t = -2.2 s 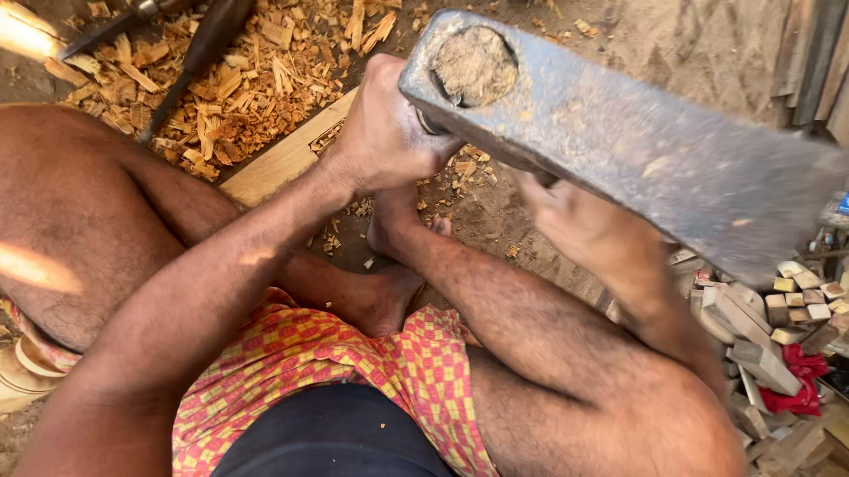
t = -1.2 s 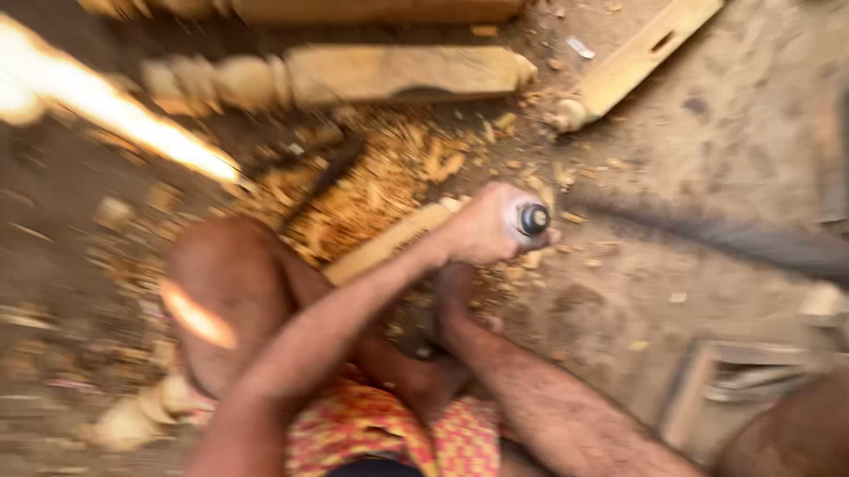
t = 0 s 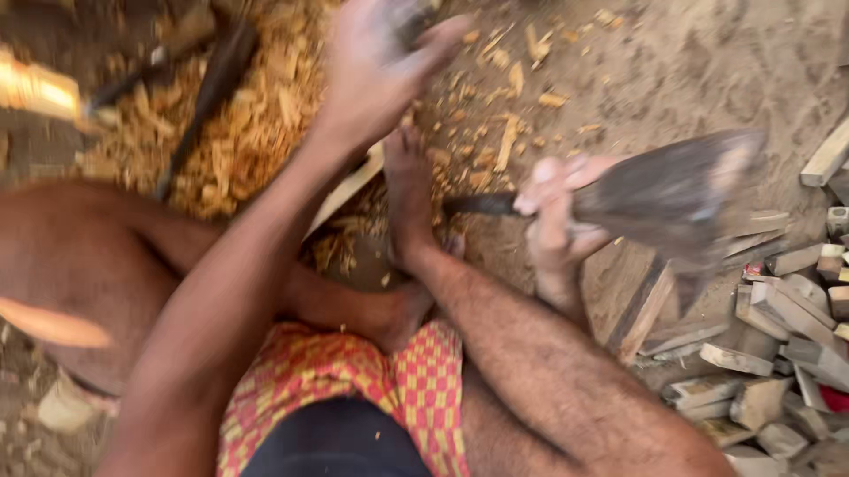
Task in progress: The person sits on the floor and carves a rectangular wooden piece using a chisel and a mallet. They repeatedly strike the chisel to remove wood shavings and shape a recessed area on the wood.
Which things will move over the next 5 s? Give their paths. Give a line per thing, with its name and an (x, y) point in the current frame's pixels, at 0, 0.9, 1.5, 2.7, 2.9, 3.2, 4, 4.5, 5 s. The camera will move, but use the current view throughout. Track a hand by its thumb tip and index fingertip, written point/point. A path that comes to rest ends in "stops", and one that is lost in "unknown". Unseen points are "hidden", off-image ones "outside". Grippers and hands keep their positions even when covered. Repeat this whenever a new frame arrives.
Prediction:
adze with iron head and dark wooden handle: (610, 203) (669, 258) (657, 228) (646, 250) (665, 259) (680, 269) (608, 219) (558, 155) (809, 179)
wide chisel with red neck: (405, 29) (312, 100) (252, 145) stops
narrow chisel with dark metal-ringed handle: (208, 103) (208, 103) (209, 133) (341, 101) (352, 62) (375, 74) (428, 143) (432, 137) (471, 106)
left hand: (460, 29)/(433, 53) (384, 42)/(365, 46) (243, 76)/(225, 30) (404, 52)/(426, 49) (415, 69)/(421, 66) (452, 112)/(438, 100) (475, 173)/(469, 155) (464, 178)/(466, 152) (499, 141)/(490, 128)
right hand: (558, 178)/(574, 174) (623, 212)/(653, 227) (610, 192)/(640, 204) (602, 194)/(620, 206) (384, 173)/(395, 171) (384, 189)/(390, 185) (390, 201)/(393, 192) (392, 201)/(394, 189) (386, 199)/(388, 184)

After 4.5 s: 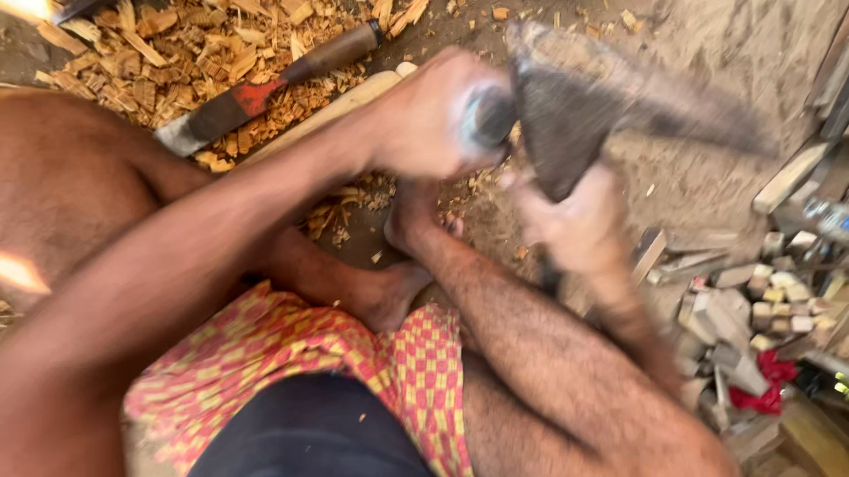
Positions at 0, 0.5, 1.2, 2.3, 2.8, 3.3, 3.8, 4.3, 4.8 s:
adze with iron head and dark wooden handle: (568, 152) (800, 212) (657, 200) (649, 248) (686, 260) (690, 263) (701, 268) stops
narrow chisel with dark metal-ringed handle: (483, 119) (521, 89) (547, 36) (486, 59) (500, 76) (457, 173) stops
left hand: (496, 165)/(501, 139) (528, 132)/(521, 116) (561, 55)/(556, 41) (570, 78)/(530, 96) (581, 112)/(587, 56) (538, 250)/(553, 237) (533, 265)/(559, 247) stops
right hand: (391, 174)/(396, 162) (387, 172)/(392, 156) (596, 176)/(634, 182) (444, 145)/(460, 163) (654, 223)/(671, 227) (662, 223)/(697, 230) (668, 228)/(730, 223) (667, 226)/(726, 221) (672, 229)/(736, 224)

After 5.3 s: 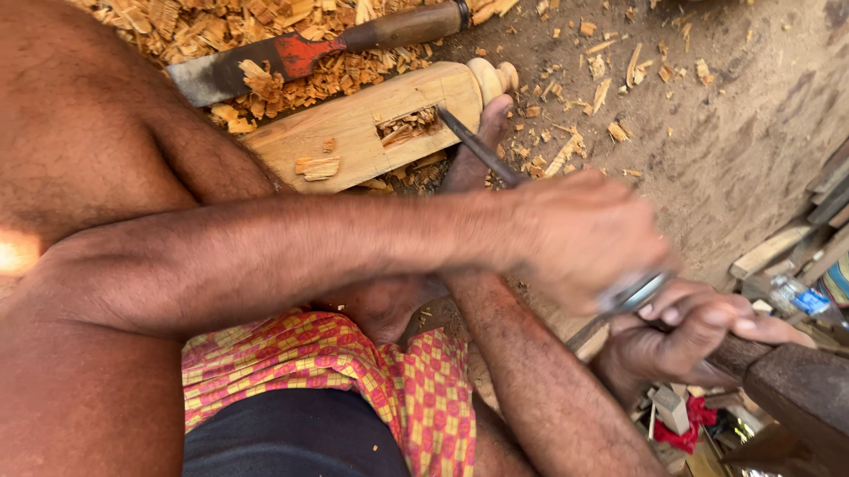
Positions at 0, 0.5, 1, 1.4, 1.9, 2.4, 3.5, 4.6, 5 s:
adze with iron head and dark wooden handle: (738, 358) (726, 262) (744, 234) (822, 347) (720, 304) (705, 355) (491, 213) (699, 292) (683, 299)
narrow chisel with dark metal-ringed handle: (528, 192) (726, 134) (711, 146) (705, 158) (682, 73) (625, 55) (387, 25) (288, 29) (502, 69)
left hand: (620, 291)/(633, 274) (713, 176)/(767, 93) (685, 169)/(705, 149) (646, 172)/(651, 165) (631, 93)/(643, 96) (632, 111)/(620, 74) (414, 55)/outside (381, 75)/(364, 69) (507, 100)/(558, 4)
right hand: (720, 312)/(762, 318) (704, 237)/(712, 246) (430, 173)/(430, 171) (429, 178)/(427, 172) (672, 268)/(708, 279) (681, 304)/(710, 320) (420, 122)/(418, 96) (678, 245)/(704, 265) (652, 247)/(684, 264)

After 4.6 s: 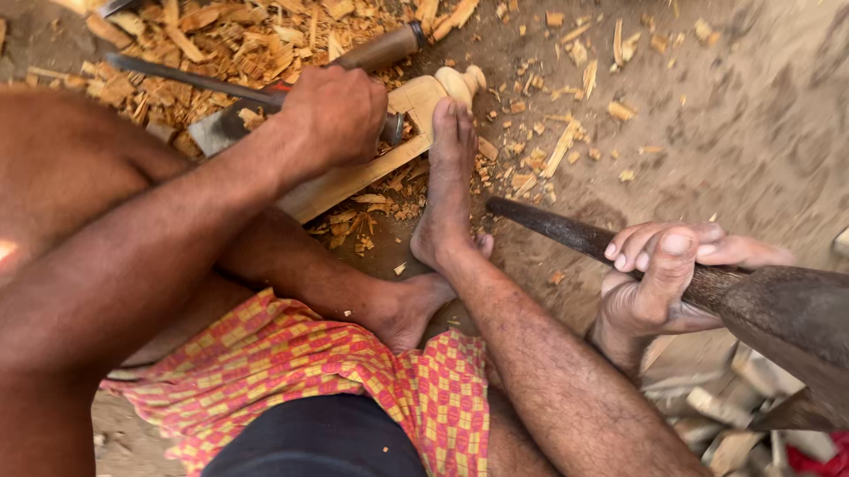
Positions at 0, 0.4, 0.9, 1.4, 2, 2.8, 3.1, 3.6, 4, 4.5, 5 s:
adze with iron head and dark wooden handle: (716, 286) (697, 296) (694, 318) (700, 314) (690, 292) (654, 326) (735, 298) (707, 312) (728, 306) (731, 343) (707, 354)
narrow chisel with dark metal-ringed handle: (279, 102) (437, 95) (454, 81) (469, 117) (482, 198) (376, 180) (453, 147) (284, 235) (231, 225) (294, 92) (277, 123)
left hand: (366, 123)/(352, 122) (452, 122)/(473, 26) (526, 150)/(502, 111) (532, 165)/(490, 131) (527, 229)/(488, 199) (361, 117)/(331, 195) (578, 177)/(534, 168) (318, 308)/(298, 301) (171, 336)/(138, 323) (412, 144)/(450, 70) (379, 148)/(369, 157)
right hand: (679, 237)/(718, 254) (649, 243)/(689, 257) (660, 276)/(689, 280) (668, 271)/(666, 274) (646, 258)/(687, 265) (676, 288)/(696, 280) (666, 241)/(710, 249) (655, 251)/(701, 262) (689, 246)/(728, 263) (687, 286)/(729, 305) (671, 300)/(706, 315)

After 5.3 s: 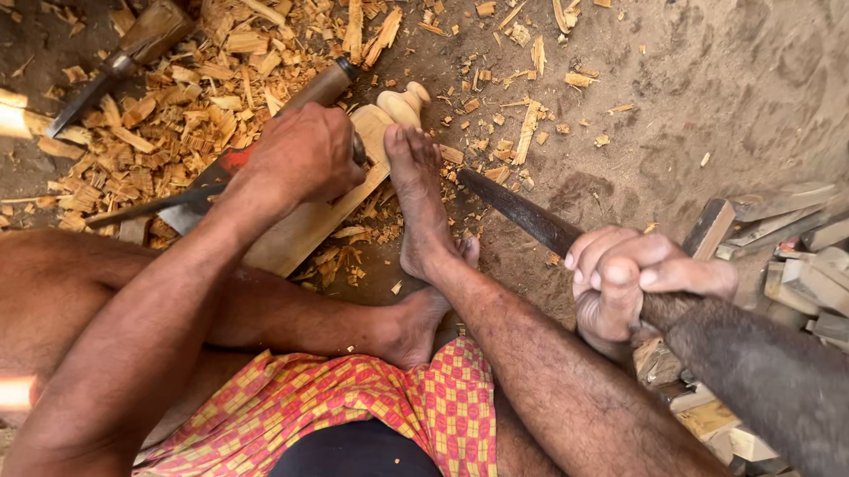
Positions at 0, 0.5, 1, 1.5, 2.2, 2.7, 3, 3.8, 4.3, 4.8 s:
adze with iron head and dark wooden handle: (670, 311) (695, 324) (761, 307) (763, 262) (696, 264) (715, 298) (736, 291) (763, 247) (689, 205) (676, 147)
narrow chisel with dark metal-ringed handle: (219, 189) (364, 104) (509, 174) (562, 54) (499, 125) (487, 94) (387, 90) (438, 235) (513, 44) (513, 75)
left hand: (354, 163)/(342, 163) (455, 128)/(411, 143) (536, 200)/(512, 153) (577, 92)/(553, 80) (519, 134)/(491, 135) (486, 129)/(473, 135) (476, 110)/(413, 115) (474, 228)/(442, 220) (560, 82)/(520, 79) (527, 89)/(528, 87)
right hand: (622, 272)/(665, 275) (654, 286)/(686, 291) (721, 248)/(731, 238) (699, 233)/(718, 230) (625, 232)/(664, 224) (662, 261)/(707, 266) (727, 237)/(710, 254) (403, 174)/(418, 178) (394, 173)/(408, 172) (394, 176)/(407, 171)

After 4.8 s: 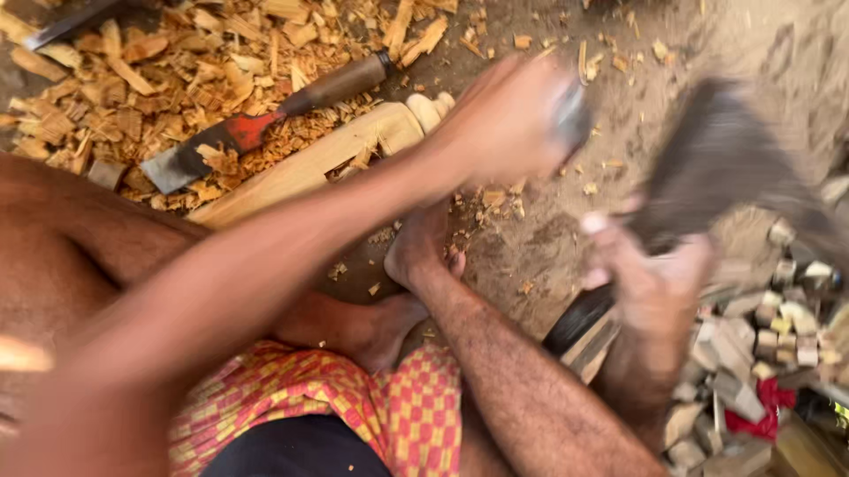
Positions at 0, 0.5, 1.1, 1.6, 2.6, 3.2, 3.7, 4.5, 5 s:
adze with iron head and dark wooden handle: (670, 212) (633, 193) (594, 191) (682, 301) (676, 343) (682, 342) (711, 274) (554, 260) (592, 242)
narrow chisel with dark metal-ringed handle: (565, 117) (556, 122) (509, 137) (512, 107) (332, 152) (400, 144) (400, 184) (381, 221) (292, 246)
left hand: (575, 132)/(576, 131) (563, 119)/(570, 112) (520, 159)/(541, 124) (512, 131)/(512, 107) (452, 182)/(391, 168) (466, 182)/(415, 163) (454, 213)/(412, 199) (460, 253)/(454, 213) (284, 315)/(238, 322)
right hand: (409, 175)/(419, 173) (406, 169)/(414, 162) (416, 169)/(420, 159) (432, 160)/(431, 141) (413, 148)/(430, 127) (388, 166)/(407, 142) (358, 181)/(382, 134) (468, 255)/(481, 206) (391, 172)/(391, 144)

